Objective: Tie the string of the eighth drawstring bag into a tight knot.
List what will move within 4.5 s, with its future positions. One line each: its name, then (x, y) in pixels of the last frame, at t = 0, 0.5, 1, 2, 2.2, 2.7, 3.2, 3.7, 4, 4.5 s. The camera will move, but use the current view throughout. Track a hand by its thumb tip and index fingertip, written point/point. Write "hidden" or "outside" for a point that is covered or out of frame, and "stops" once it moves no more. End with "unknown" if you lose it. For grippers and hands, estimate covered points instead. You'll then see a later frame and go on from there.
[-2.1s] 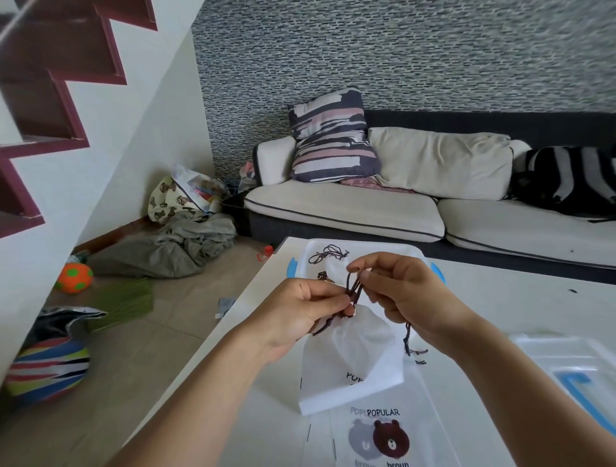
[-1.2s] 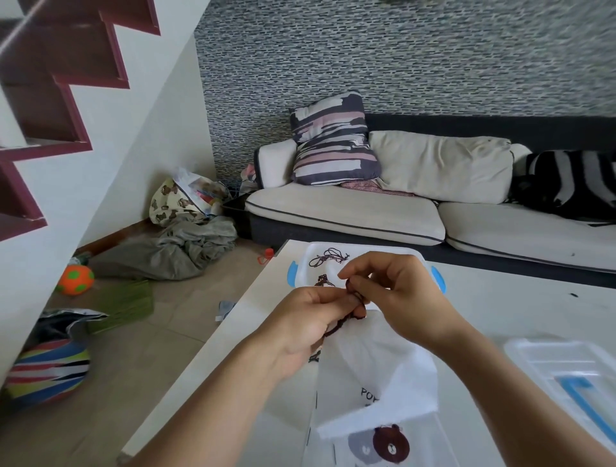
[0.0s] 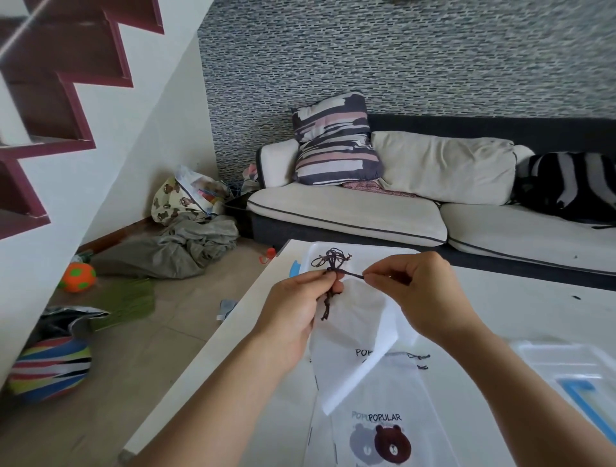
white drawstring bag with bear print and brown cord: (352, 337) (350, 349) (376, 365) (352, 355) (342, 350) (369, 369) (358, 359) (369, 375) (366, 374) (348, 356)
left hand: (335, 278)/(347, 278) (360, 288)/(366, 306) (354, 283)/(361, 298) (347, 274)/(356, 291) (353, 279)/(356, 294) (354, 279)/(357, 297) (347, 271)/(353, 295) (360, 275)/(363, 301) (351, 281)/(362, 301) (339, 277)/(350, 293)
right hand: (370, 277)/(366, 277) (355, 277)/(353, 289) (366, 278)/(350, 268) (357, 278)/(354, 284) (360, 263)/(355, 276) (352, 277)/(346, 279) (362, 269)/(362, 259) (358, 269)/(359, 277) (361, 266)/(363, 275) (358, 290)/(357, 295)

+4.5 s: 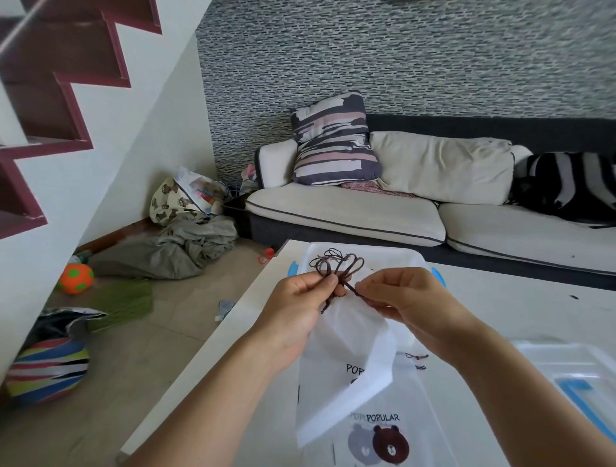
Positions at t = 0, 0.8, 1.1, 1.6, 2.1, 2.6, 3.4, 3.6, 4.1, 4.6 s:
white drawstring bag with bear print and brown cord: (346, 356) (355, 362) (346, 365) (358, 340) (363, 367) (358, 374) (324, 350) (345, 357) (354, 346) (335, 361)
left hand: (337, 278)/(347, 293) (341, 280)/(355, 287) (339, 276)/(350, 293) (343, 284)/(347, 301) (341, 270)/(347, 290) (342, 286)/(353, 301) (336, 281)/(353, 286) (339, 282)/(355, 281) (348, 280)/(361, 290) (338, 277)/(352, 286)
right hand: (355, 290)/(354, 295) (345, 305)/(340, 299) (345, 298)/(337, 296) (346, 298)/(352, 287) (350, 286)/(334, 288) (350, 295)/(345, 274) (342, 300)/(346, 295) (339, 302)/(344, 283) (346, 299)/(358, 303) (344, 299)/(335, 287)

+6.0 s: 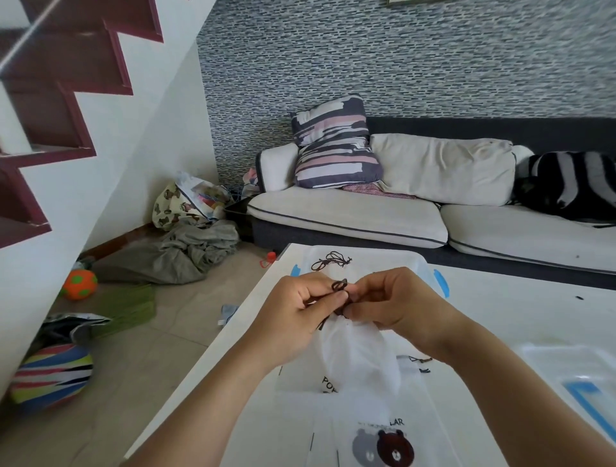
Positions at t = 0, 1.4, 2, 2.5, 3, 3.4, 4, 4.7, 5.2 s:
white drawstring bag with bear print and brown cord: (346, 361) (365, 377) (380, 373) (385, 369) (351, 341) (366, 342) (354, 353) (335, 356) (321, 371)
left hand: (341, 292)/(356, 287) (335, 277)/(352, 276) (331, 276)/(346, 275) (326, 274)/(340, 271) (330, 275)/(344, 270) (333, 276)/(345, 270) (337, 280)/(346, 270) (306, 284)/(312, 268) (301, 285)/(308, 272)
right hand: (343, 314)/(341, 305) (349, 304)/(336, 299) (358, 286)/(356, 292) (363, 281)/(353, 269) (351, 289)/(340, 276) (360, 271)/(347, 272) (341, 296)/(332, 294) (326, 282)/(320, 292) (311, 286)/(304, 294)

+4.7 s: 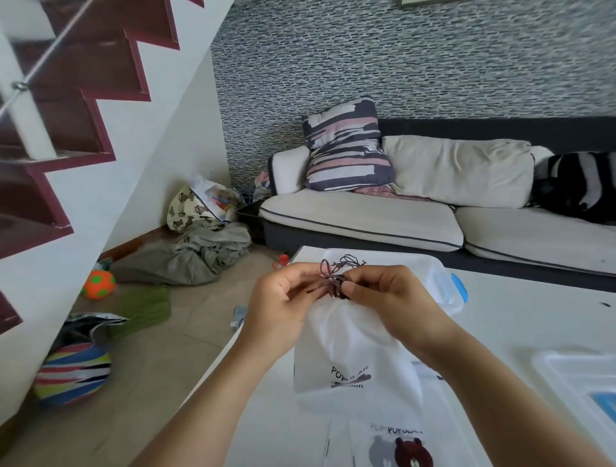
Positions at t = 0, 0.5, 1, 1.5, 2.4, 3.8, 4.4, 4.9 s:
white drawstring bag with bear print and brown cord: (354, 361) (340, 377) (331, 376) (347, 352) (375, 373) (380, 383) (355, 371) (356, 373)
left hand: (323, 288)/(330, 271) (319, 289)/(326, 276) (337, 294)/(339, 288) (329, 294)/(335, 293) (331, 305)/(337, 280) (333, 290)/(339, 282) (329, 291)/(339, 282) (331, 290)/(334, 282)
right hand: (344, 286)/(338, 296) (329, 289)/(322, 298) (338, 288)/(330, 299) (338, 291)/(335, 305) (338, 302)/(327, 311) (349, 286)/(336, 301) (347, 297)/(330, 300) (338, 295)/(336, 295)

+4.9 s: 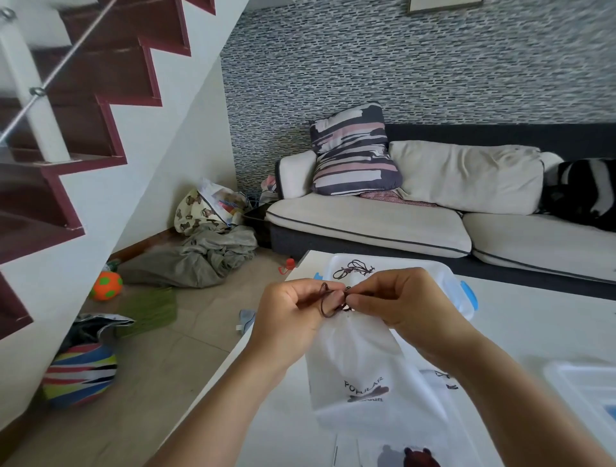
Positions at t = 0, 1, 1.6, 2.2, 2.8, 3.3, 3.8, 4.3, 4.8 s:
white drawstring bag with bear print and brown cord: (368, 380) (366, 380) (371, 387) (350, 382) (347, 380) (351, 385) (370, 381) (376, 376) (384, 373)
left hand: (341, 296)/(345, 288) (338, 304)/(340, 274) (336, 309)/(342, 274) (335, 281)/(339, 285) (324, 294)/(317, 269) (334, 293)/(332, 282) (334, 297)/(331, 283) (354, 318)/(335, 296) (341, 301)/(337, 285)
right hand: (349, 302)/(347, 301) (354, 305)/(343, 303) (355, 301)/(342, 300) (346, 314)/(334, 318) (354, 305)/(336, 307) (350, 304)/(331, 307) (349, 300)/(339, 306) (346, 310)/(336, 314) (353, 300)/(342, 307)

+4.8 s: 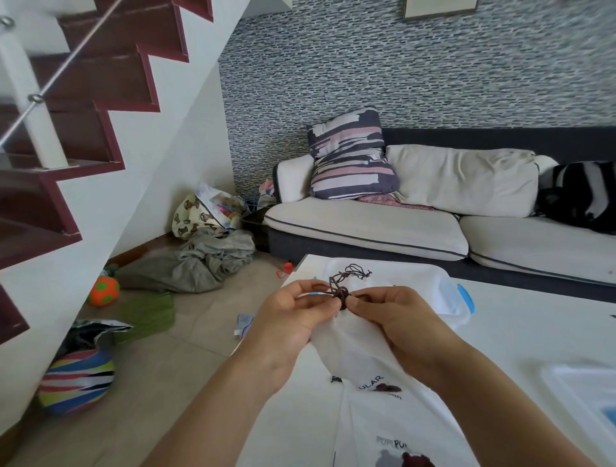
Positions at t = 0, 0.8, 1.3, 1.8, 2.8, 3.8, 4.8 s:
white drawstring bag with bear print and brown cord: (380, 377) (379, 382) (382, 387) (376, 389) (375, 382) (369, 375) (382, 375)
left hand: (338, 306)/(334, 290) (333, 302)/(328, 290) (336, 312)/(322, 286) (348, 311)/(330, 277) (321, 299)/(333, 303) (331, 300)/(343, 278) (336, 306)/(341, 294)

